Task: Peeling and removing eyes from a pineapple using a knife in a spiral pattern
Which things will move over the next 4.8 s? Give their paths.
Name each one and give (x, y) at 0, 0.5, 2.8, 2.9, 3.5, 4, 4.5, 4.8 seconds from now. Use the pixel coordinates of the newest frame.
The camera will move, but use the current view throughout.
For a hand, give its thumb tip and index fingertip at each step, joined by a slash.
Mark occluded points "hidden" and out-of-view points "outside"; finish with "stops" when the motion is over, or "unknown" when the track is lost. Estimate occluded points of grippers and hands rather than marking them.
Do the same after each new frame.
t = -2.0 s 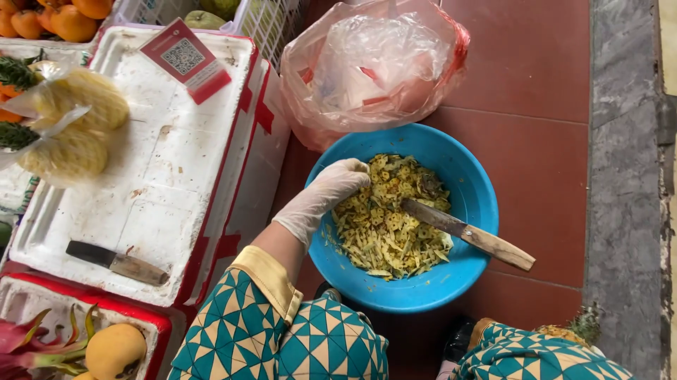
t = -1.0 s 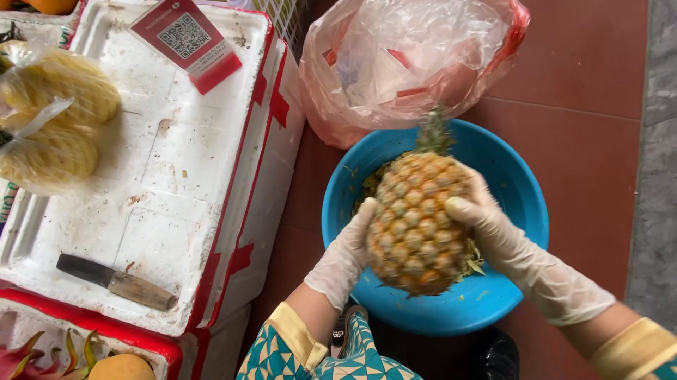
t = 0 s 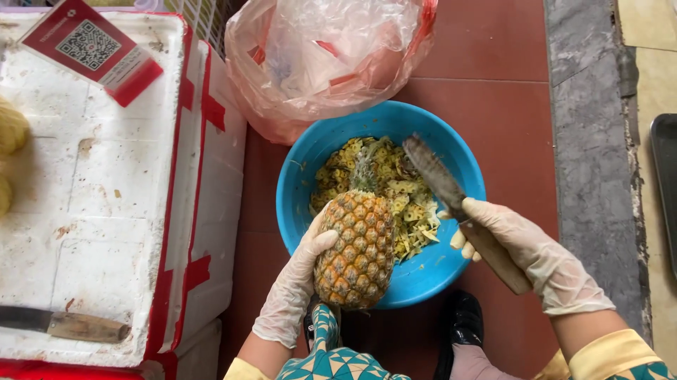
pineapple: (354, 248) (351, 269) (377, 259) (378, 260) (369, 258) (369, 259) (357, 249) (366, 254)
broad knife with pale wooden handle: (465, 214) (360, 158) (134, 132) stops
long knife with dark handle: hidden hidden hidden (579, 159) (399, 207) (390, 203) (395, 198) (386, 177)
left hand: (333, 236)/(341, 200) (320, 247)/(337, 224) (356, 236)/(367, 212) (359, 238)/(367, 215) (363, 237)/(346, 210) (384, 237)/(363, 204) (373, 227)/(351, 199) (376, 239)/(349, 203)
right hand: (466, 200)/(447, 214) (390, 188)/(358, 137) (662, 204)/(665, 175) (614, 174)/(621, 142) (426, 229)/(442, 230) (403, 218)/(421, 218) (408, 211)/(426, 214) (396, 187)/(409, 195)

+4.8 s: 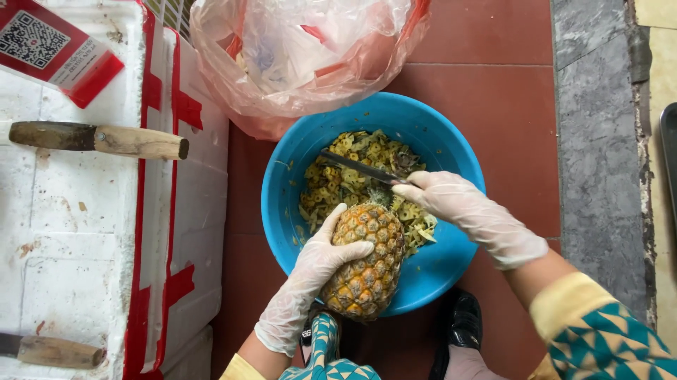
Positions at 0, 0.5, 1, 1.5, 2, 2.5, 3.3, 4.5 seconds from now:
pineapple: (363, 261) (367, 260) (362, 251) (367, 245) (368, 239) (350, 269) (345, 289) (353, 285)
long knife with dark handle: (383, 175) (386, 181) (383, 196) (378, 190) (392, 194) (403, 222) (386, 226) (378, 222)
left hand: (373, 246)/(344, 204) (382, 252)/(351, 202) (381, 244)/(344, 198) (349, 208)/(325, 188) (379, 229)/(338, 209) (350, 238)/(339, 223) (363, 262)/(348, 234) (379, 270)/(354, 220)
right hand: (394, 187)/(407, 194) (399, 195)/(416, 198) (391, 208)/(417, 212) (387, 202)/(408, 203) (388, 235)/(393, 222) (392, 278)/(394, 268) (400, 240)/(422, 250) (388, 232)/(416, 242)

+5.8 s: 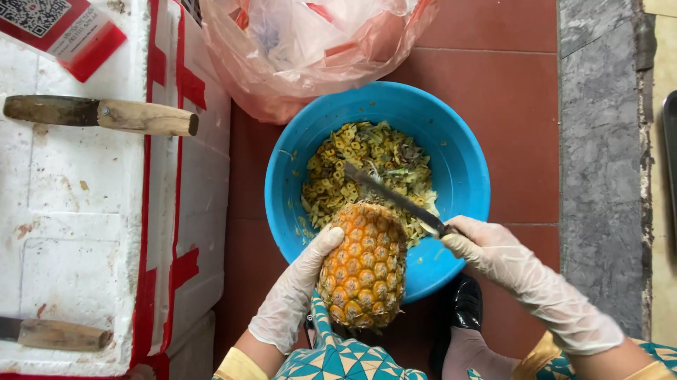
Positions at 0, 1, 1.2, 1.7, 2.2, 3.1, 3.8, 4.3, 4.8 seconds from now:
pineapple: (363, 266) (363, 260) (367, 261) (369, 265) (379, 256) (351, 260) (348, 265) (369, 263) (384, 199)
long knife with dark handle: (414, 209) (406, 200) (383, 173) (391, 180) (426, 192) (394, 193) (403, 191) (443, 158) (473, 108)
left hand: (345, 232)/(359, 217) (384, 234)/(353, 198) (385, 239)/(353, 201) (390, 250)/(354, 201) (376, 230)/(350, 197) (347, 245)/(336, 198) (359, 262)/(339, 200) (381, 283)/(360, 201) (392, 245)/(382, 170)
right hand: (441, 231)/(437, 235) (418, 213)/(451, 227) (403, 188)/(429, 202) (404, 196)/(434, 205) (402, 223)/(402, 209) (410, 211)/(440, 218) (430, 205)/(437, 225) (438, 181)/(417, 194) (419, 187)/(425, 154)

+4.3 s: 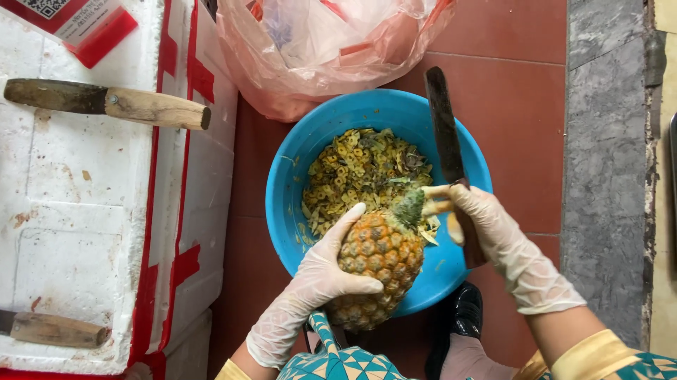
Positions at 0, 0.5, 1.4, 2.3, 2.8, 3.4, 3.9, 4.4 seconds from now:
pineapple: (374, 267) (392, 203) (357, 203) (372, 187) (376, 188) (367, 195) (363, 198) (361, 206)
long knife with dark handle: (452, 164) (488, 114) (451, 192) (382, 214) (373, 183) (376, 179) (380, 174) (390, 188)
left hand: (387, 288)/(367, 204) (396, 249)/(391, 173) (361, 230)/(354, 227) (376, 227)/(359, 221) (377, 235)/(328, 186) (367, 238)/(321, 188) (364, 242)/(321, 190) (352, 252)/(314, 196)
right hand: (446, 186)/(423, 198) (428, 192)/(436, 159) (444, 231)/(438, 227) (395, 239)/(411, 237) (379, 201)/(403, 213) (386, 194)/(400, 206) (391, 189)/(406, 197) (393, 189)/(398, 215)

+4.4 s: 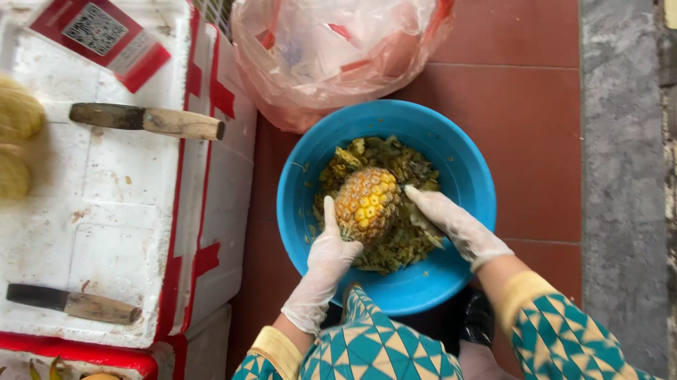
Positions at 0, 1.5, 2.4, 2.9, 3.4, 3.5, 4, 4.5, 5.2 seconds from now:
long knife with dark handle: (401, 189) (396, 203) (381, 188) (406, 189) (388, 195) (389, 180) (394, 192) (397, 184) (406, 186)
left hand: (358, 247)/(324, 194) (383, 235)/(331, 207) (372, 243)/(326, 210) (372, 251)/(325, 213) (371, 244)/(328, 207) (370, 247)/(327, 209) (368, 245)/(328, 209) (367, 247)/(325, 209) (366, 244)/(354, 231)
right hand: (403, 190)/(409, 216) (406, 219)/(429, 233) (393, 206)/(413, 221) (411, 192)/(429, 214) (395, 210)/(416, 224) (392, 192)/(409, 212) (402, 208)/(421, 225) (404, 199)/(419, 211) (412, 199)/(419, 226)

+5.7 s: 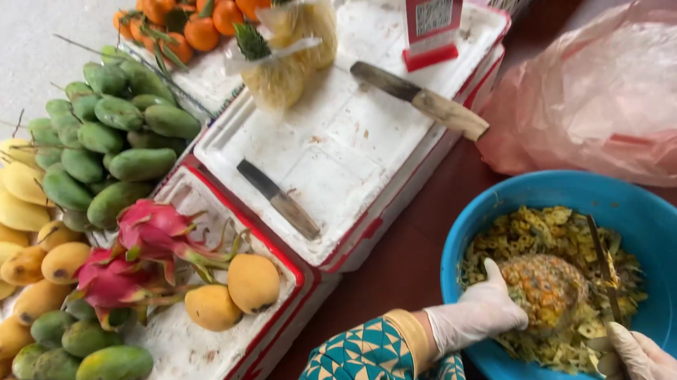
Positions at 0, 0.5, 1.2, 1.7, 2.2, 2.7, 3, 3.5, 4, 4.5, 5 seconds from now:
pineapple: (540, 292) (535, 304) (522, 269) (521, 268) (514, 272) (513, 275) (511, 275) (502, 273) (509, 271) (517, 265) (515, 266)
long knife with dark handle: (610, 287) (610, 299) (541, 304) (538, 305) (553, 310) (556, 297) (548, 262) (543, 261) (567, 315) (533, 290) (544, 283)
left hand: (523, 322)/(484, 253) (533, 332)/(525, 327) (507, 298)/(498, 288) (513, 298)/(506, 296) (503, 297)/(493, 298) (505, 303)/(495, 303) (501, 305)/(490, 302) (482, 308)/(473, 302) (506, 304)/(458, 265) (518, 305)/(462, 265) (512, 305)/(461, 265)
right hand: (611, 320)/(594, 344) (604, 330)/(589, 344) (558, 347)/(569, 354) (545, 327)/(574, 354) (560, 333)/(577, 361) (562, 314)/(577, 346) (554, 275)/(563, 304) (551, 264)/(552, 295) (592, 330)/(572, 363) (539, 311)/(558, 339) (554, 304)/(559, 331)

